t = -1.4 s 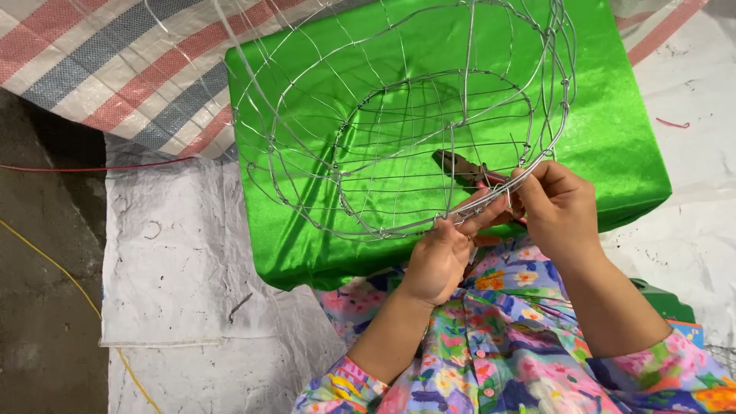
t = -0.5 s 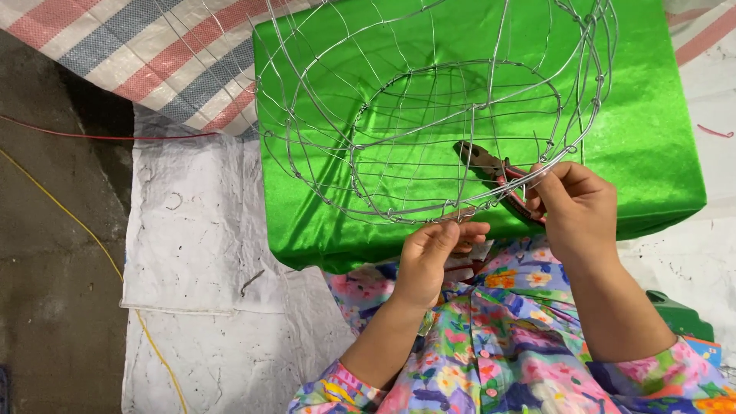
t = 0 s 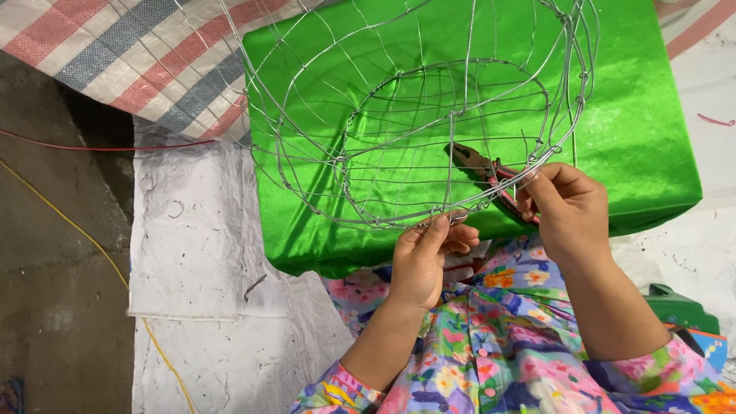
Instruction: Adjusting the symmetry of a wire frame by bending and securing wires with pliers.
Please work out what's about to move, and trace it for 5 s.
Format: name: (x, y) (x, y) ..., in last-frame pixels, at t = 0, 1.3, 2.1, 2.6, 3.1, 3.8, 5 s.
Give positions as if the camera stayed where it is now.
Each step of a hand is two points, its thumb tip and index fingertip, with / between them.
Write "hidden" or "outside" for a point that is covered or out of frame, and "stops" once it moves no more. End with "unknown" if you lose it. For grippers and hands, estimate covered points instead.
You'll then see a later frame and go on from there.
silver wire basket frame: (420, 106) (419, 96) (399, 61) (387, 59) (390, 54) (373, 56) (392, 75)
left hand: (439, 220)/(460, 223) (456, 206)/(488, 204) (434, 247)/(425, 232) (386, 145)/(385, 152) (395, 145)/(386, 165) (398, 146)/(383, 164) (407, 202)/(402, 209)
right hand: (530, 174)/(528, 187) (520, 197)/(515, 208) (465, 153)/(467, 149) (441, 160)/(443, 155) (444, 161)/(447, 158) (451, 179)/(435, 167) (455, 200)/(447, 167)

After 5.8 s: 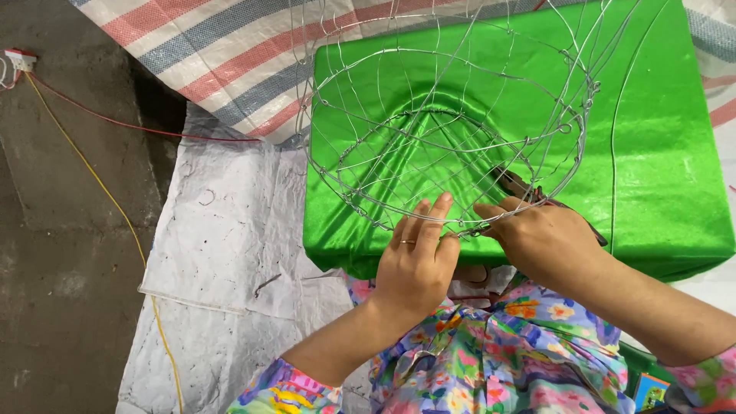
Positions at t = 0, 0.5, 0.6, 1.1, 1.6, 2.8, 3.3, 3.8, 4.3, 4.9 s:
silver wire basket frame: (446, 117) (449, 122) (449, 123) (449, 120) (446, 119) (446, 124) (448, 129) (462, 133) (473, 140) (473, 137)
left hand: (454, 224)/(447, 232) (450, 232)/(447, 231) (451, 232)/(446, 232) (468, 241)/(461, 223) (450, 235)/(453, 225) (456, 240)/(459, 234) (477, 244)/(483, 238) (470, 269)/(475, 238) (512, 232)/(524, 216) (506, 231)/(513, 232)
right hand: (492, 224)/(487, 217) (495, 226)/(483, 217) (494, 225)/(483, 219) (492, 222)/(481, 216) (496, 237)/(488, 233) (503, 231)/(496, 227) (487, 249)/(491, 234) (509, 240)/(511, 237) (528, 242)/(530, 240) (536, 238)/(531, 231)

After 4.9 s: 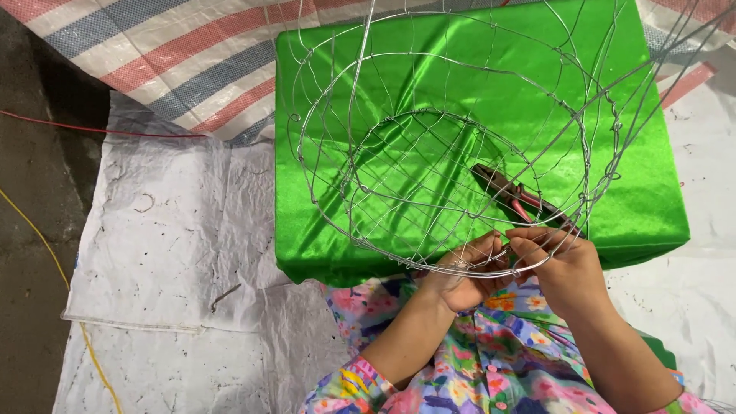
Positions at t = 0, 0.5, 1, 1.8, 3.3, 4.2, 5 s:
silver wire basket frame: (451, 140) (448, 142) (440, 146) (458, 130) (450, 130) (467, 131) (468, 136)
left hand: (488, 237)/(494, 237) (489, 245)/(493, 235) (486, 249)/(488, 243) (482, 257)/(531, 224) (510, 225)/(519, 227) (454, 233)/(473, 233) (473, 242)/(484, 251)
right hand: (519, 243)/(513, 236) (517, 243)/(509, 240) (501, 236)/(505, 245) (569, 208)/(541, 179) (578, 241)/(567, 229) (566, 240)/(566, 237) (552, 221)/(557, 225)

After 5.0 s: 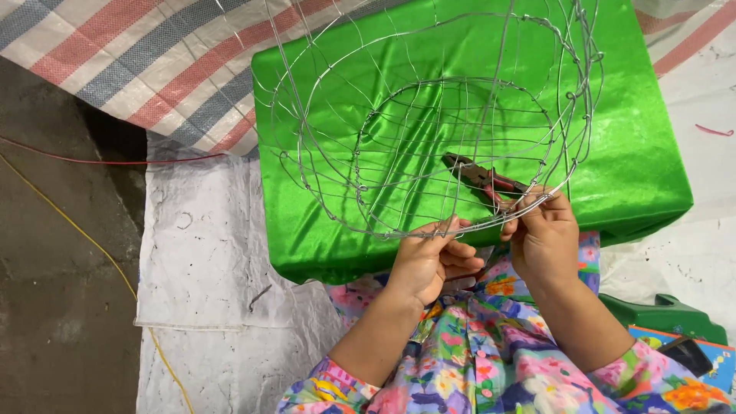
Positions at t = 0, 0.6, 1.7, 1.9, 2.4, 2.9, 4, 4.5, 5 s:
silver wire basket frame: (435, 117) (445, 121) (454, 125) (451, 126) (453, 126) (459, 127) (448, 111) (432, 107) (435, 108)
left hand: (449, 220)/(463, 228) (452, 221)/(462, 232) (457, 227)/(467, 242) (455, 226)/(464, 245) (455, 224)/(463, 239) (457, 222)/(466, 250) (507, 230)/(498, 207) (481, 203)/(489, 185) (477, 200)/(482, 172)
right hand: (529, 192)/(534, 196) (531, 199)/(530, 197) (529, 197)/(529, 192) (525, 196)/(525, 199) (522, 203)/(525, 200) (517, 206)/(516, 212) (519, 195)/(516, 202) (510, 207)/(507, 210) (498, 194)/(492, 195)

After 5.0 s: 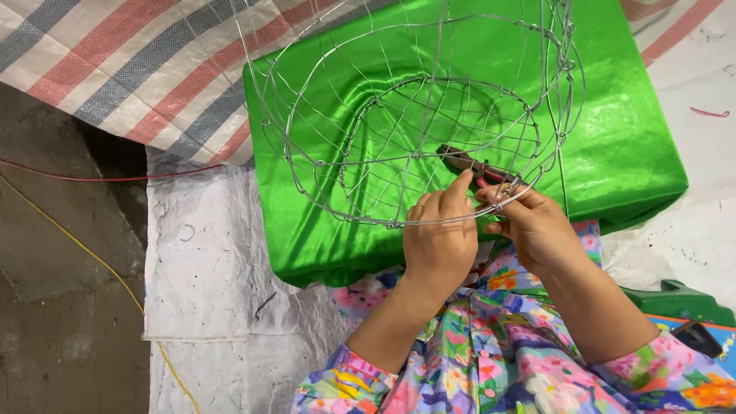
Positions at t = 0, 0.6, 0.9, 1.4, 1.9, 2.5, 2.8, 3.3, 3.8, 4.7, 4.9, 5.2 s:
silver wire basket frame: (420, 110) (417, 106) (417, 102) (410, 98) (431, 96) (435, 94) (436, 94) (429, 92) (438, 93) (434, 84) stops
left hand: (466, 199)/(469, 171) (469, 207)/(469, 171) (466, 203)/(471, 179) (477, 189)/(477, 170) (491, 190)/(500, 173) (500, 186)/(500, 173) (498, 190)/(509, 170) (513, 187)/(513, 166) (518, 185)/(516, 188) (515, 188)/(514, 176) (520, 188)/(518, 174) (515, 187)/(514, 185)
right hand: (490, 192)/(485, 193) (501, 174)/(498, 178) (499, 171)/(498, 176) (527, 186)/(525, 184) (501, 183)/(488, 187) (517, 179)/(507, 179) (516, 187)/(504, 197) (510, 202)/(504, 195) (512, 213)/(504, 203) (493, 218)/(492, 237) (481, 242)/(496, 252) (488, 224)/(491, 224)

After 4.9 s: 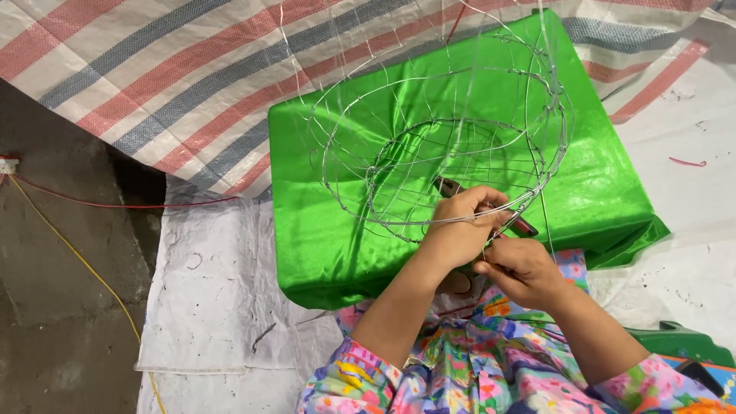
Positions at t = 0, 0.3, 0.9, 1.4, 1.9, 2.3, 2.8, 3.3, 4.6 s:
silver wire basket frame: (439, 127) (440, 123) (438, 129) (433, 132) (434, 147) (441, 155) (436, 165) (437, 168) (443, 174)
left hand: (510, 216)/(509, 204) (506, 214)/(505, 213) (497, 241)/(494, 237) (482, 264)/(477, 263) (475, 280)/(474, 277) (463, 273)/(466, 272) (463, 274)/(470, 273) (464, 281)/(469, 280) (445, 281)/(436, 275)
right hand: (477, 262)/(490, 273) (482, 248)/(485, 248) (519, 239)/(512, 243) (506, 204)/(504, 205) (509, 202)/(506, 205) (508, 207)/(505, 212) (482, 261)/(481, 250) (483, 249)/(481, 244) (484, 256)/(485, 249)

